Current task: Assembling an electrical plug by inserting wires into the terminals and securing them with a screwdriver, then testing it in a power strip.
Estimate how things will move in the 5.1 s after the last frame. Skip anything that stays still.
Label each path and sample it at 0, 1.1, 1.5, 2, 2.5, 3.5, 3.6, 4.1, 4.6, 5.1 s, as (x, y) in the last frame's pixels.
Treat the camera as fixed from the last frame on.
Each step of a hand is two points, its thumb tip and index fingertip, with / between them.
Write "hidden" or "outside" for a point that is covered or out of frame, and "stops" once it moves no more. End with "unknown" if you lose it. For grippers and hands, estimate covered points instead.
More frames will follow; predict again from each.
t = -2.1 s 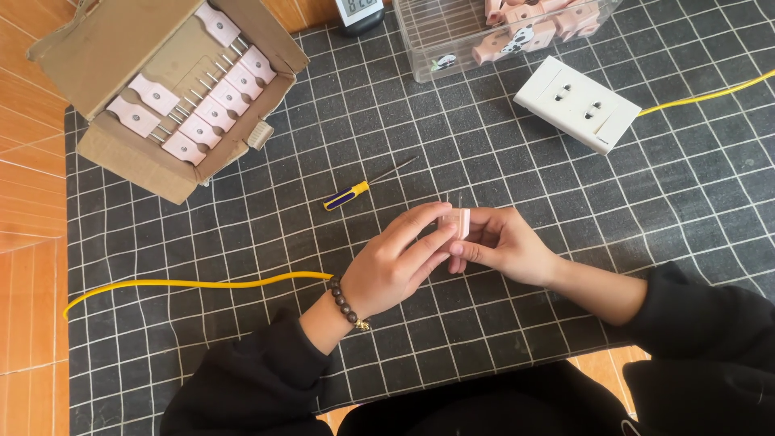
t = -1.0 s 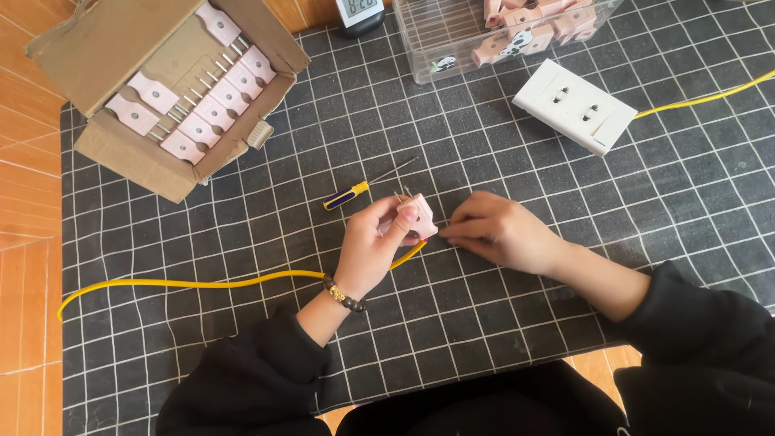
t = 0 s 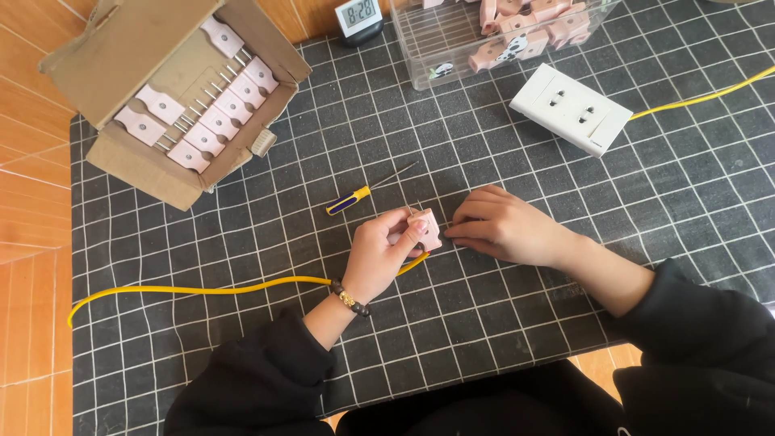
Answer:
pink plug with yellow cable: (425, 230) (426, 230) (429, 231) (426, 226) (451, 220) (443, 213) (444, 213) (448, 208) (451, 214) (450, 218)
left hand: (428, 225)/(426, 215) (428, 223)/(425, 214) (433, 224)/(430, 213) (427, 219)/(424, 207) (448, 216)/(444, 202) (442, 211)/(435, 194) (444, 212)/(437, 195) (445, 212)/(439, 192) (447, 217)/(444, 196) (450, 218)/(447, 197)
right hand: (456, 239)/(455, 235) (450, 242)/(455, 233) (451, 238)/(454, 232) (452, 236)/(454, 229) (461, 230)/(469, 225) (456, 224)/(458, 221) (455, 225)/(456, 222) (451, 227)/(458, 198) (451, 229)/(454, 200) (495, 212)/(491, 201)

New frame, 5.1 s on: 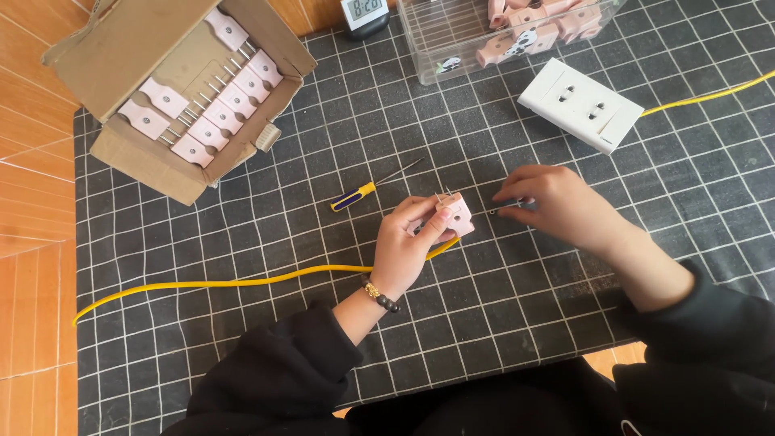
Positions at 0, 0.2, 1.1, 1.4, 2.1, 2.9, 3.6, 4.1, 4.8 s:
pink plug with yellow cable: (455, 216) (456, 215) (469, 229) (468, 229) (477, 208) (505, 165) (499, 170) (491, 174) (487, 176)
yellow and blue screwdriver: (363, 191) (363, 191) (363, 191) (363, 191) (363, 191) (422, 197) (427, 209) (443, 217) (442, 214)
small metal screw: (490, 212) (490, 210) hidden hidden hidden (505, 167) (498, 174) (487, 179) (484, 181)
left hand: (456, 215)/(452, 194) (453, 213)/(451, 192) (464, 227)/(468, 207) (463, 226)/(467, 205) (437, 200)/(443, 195) (423, 202)/(426, 189) (428, 208)/(430, 204) (446, 225)/(449, 219) (451, 225)/(458, 209)
right hand: (501, 210)/(496, 199) (496, 215)/(495, 206) (471, 220)/(466, 230) (474, 218)/(463, 227) (467, 229)/(475, 212) (492, 176)/(500, 169) (487, 185)/(499, 176) (480, 190)/(495, 178) (477, 192)/(491, 180)

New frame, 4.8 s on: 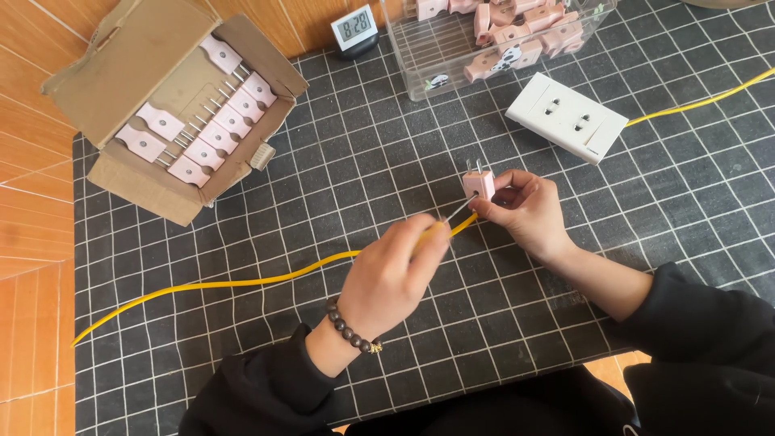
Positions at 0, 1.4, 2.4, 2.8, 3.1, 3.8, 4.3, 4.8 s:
yellow and blue screwdriver: (434, 229) (431, 226) (434, 233) (433, 231) (418, 225) (426, 232) (434, 218) (354, 198)
left hand: (443, 240)/(449, 224) (439, 237)/(438, 219) (442, 243)/(449, 233) (442, 242)/(448, 232) (426, 235)/(418, 215) (424, 236)/(421, 239) (423, 228)/(437, 215) (351, 208)/(346, 198)
right hand: (469, 205)/(484, 192) (470, 205)/(481, 194) (470, 208)/(480, 196) (468, 207)/(479, 197) (472, 198)/(476, 188) (479, 201)/(490, 187) (476, 206)/(490, 190) (480, 196)/(478, 175)

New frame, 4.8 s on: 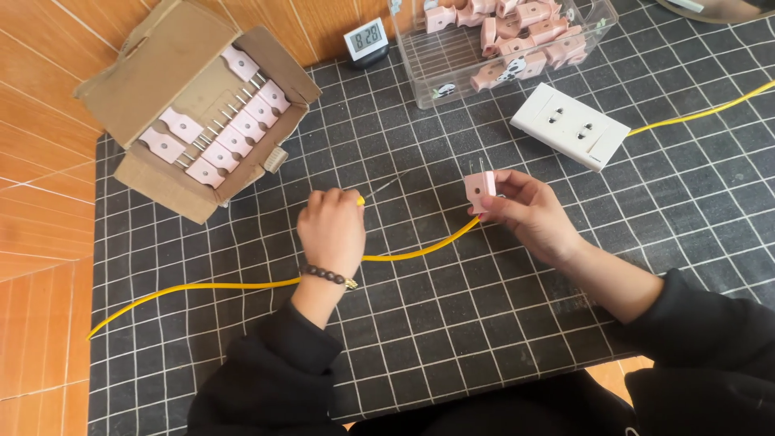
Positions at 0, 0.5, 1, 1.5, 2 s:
pink plug with yellow cable: (481, 193) (506, 215) (449, 234) (438, 231) (427, 232)
white power strip with yellow cable: (570, 126) (570, 126) (570, 126) (550, 136) (458, 240)
left hand: (357, 211)/(352, 202) (460, 266)/(458, 232) (449, 249)/(440, 222) (436, 237)/(432, 219) (446, 241)/(430, 223)
right hand: (481, 201)/(479, 181) (520, 215)/(484, 198) (508, 188)/(522, 151) (536, 173)/(569, 119) (464, 276)/(450, 209)

